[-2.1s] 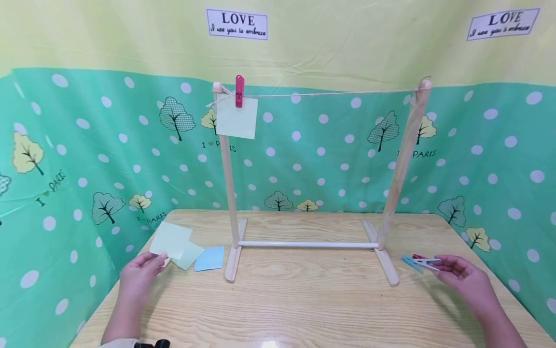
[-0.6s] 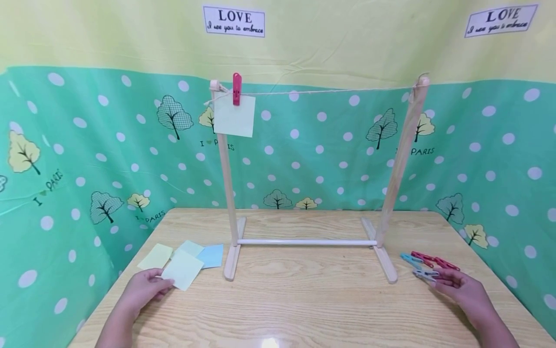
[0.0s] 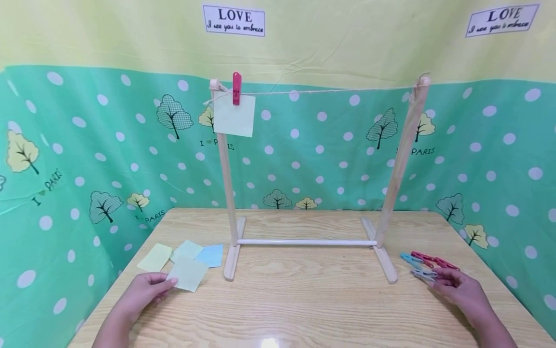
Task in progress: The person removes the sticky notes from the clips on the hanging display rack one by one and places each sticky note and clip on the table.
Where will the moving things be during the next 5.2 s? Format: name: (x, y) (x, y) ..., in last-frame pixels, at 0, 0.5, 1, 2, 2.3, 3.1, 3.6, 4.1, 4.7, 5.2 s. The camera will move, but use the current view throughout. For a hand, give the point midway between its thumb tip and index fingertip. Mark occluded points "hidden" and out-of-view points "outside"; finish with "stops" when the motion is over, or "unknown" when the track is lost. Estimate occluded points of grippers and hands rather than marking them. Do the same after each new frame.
left hand: (171, 285) (167, 288) (165, 289) (169, 274) (172, 261) (194, 237) (205, 220) (223, 202) (235, 176) (237, 157)
right hand: (433, 278) (429, 277) (428, 277) (429, 276) (424, 266) (396, 239) (378, 222) (361, 201) (342, 170) (324, 148)

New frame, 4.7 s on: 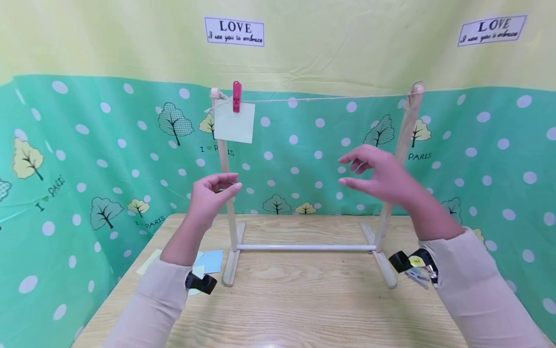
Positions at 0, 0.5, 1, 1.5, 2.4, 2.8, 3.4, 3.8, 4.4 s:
left hand: (235, 180) (237, 162) (242, 149) (244, 139) stops
right hand: (340, 174) (321, 153) (290, 132) (261, 107) (245, 97) (235, 100) (234, 95) (231, 94) (239, 93)

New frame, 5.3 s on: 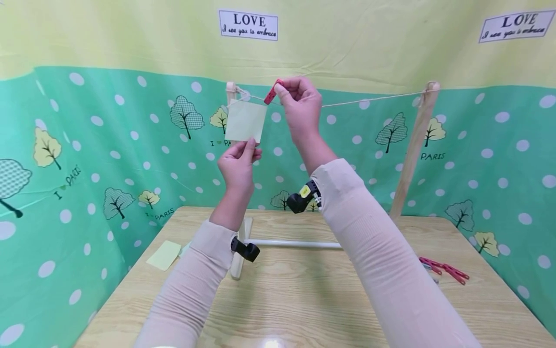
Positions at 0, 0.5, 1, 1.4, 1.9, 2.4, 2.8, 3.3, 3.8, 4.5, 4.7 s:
pale green sticky note: (246, 122) (249, 125) (258, 132) (261, 137) (259, 148) (241, 162) (221, 175) (195, 198) (181, 220) (151, 241) (144, 245)
red clothespin: (273, 92) (273, 85) (299, 114) (312, 132) (337, 157) (373, 180) (393, 196) (418, 217) (441, 239) (458, 263) (460, 267)
left hand: (251, 137) (253, 142) (262, 151) (264, 157) (262, 169) (243, 183) (223, 195) (197, 218) (177, 240) (145, 255) (141, 257)
right hand: (273, 82) (273, 78) (297, 108) (312, 128) (338, 155) (376, 181) (398, 197) (424, 220) (448, 237) (464, 266) (464, 270)

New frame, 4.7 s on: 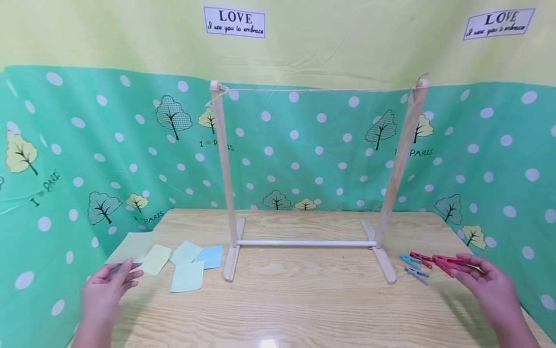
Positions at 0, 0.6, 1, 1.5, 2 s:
pale green sticky note: (130, 249) (154, 265) (155, 281) (156, 284) hidden
red clothespin: (448, 262) (447, 273) (441, 276) stops
left hand: (127, 262) (137, 280) (139, 295) (134, 294) unknown
right hand: (453, 264) (454, 277) (451, 280) (451, 284) (450, 286)

